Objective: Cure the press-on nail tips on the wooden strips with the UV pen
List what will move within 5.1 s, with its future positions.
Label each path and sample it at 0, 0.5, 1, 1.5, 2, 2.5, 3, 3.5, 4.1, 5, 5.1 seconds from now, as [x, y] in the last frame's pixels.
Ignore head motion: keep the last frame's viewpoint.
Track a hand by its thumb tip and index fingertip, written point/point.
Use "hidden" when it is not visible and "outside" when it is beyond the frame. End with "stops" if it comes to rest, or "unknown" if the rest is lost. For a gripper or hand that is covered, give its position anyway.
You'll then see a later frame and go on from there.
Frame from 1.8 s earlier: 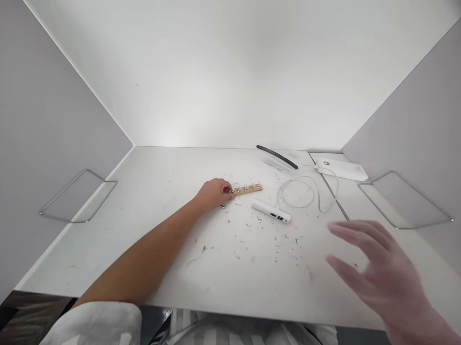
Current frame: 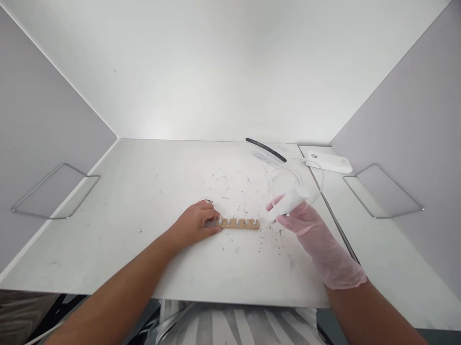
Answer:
white UV pen: [283, 205] [278, 210] [280, 215] [276, 216] [275, 213] [273, 214] [273, 210] [272, 209] stops
right hand: [276, 214]/[273, 208] [263, 219]/[263, 210] [267, 218]/[267, 211] [265, 219]/[266, 212] [264, 217]/[265, 212] [262, 218]/[264, 212] [263, 217]/[264, 207] [261, 215]/[262, 208] stops

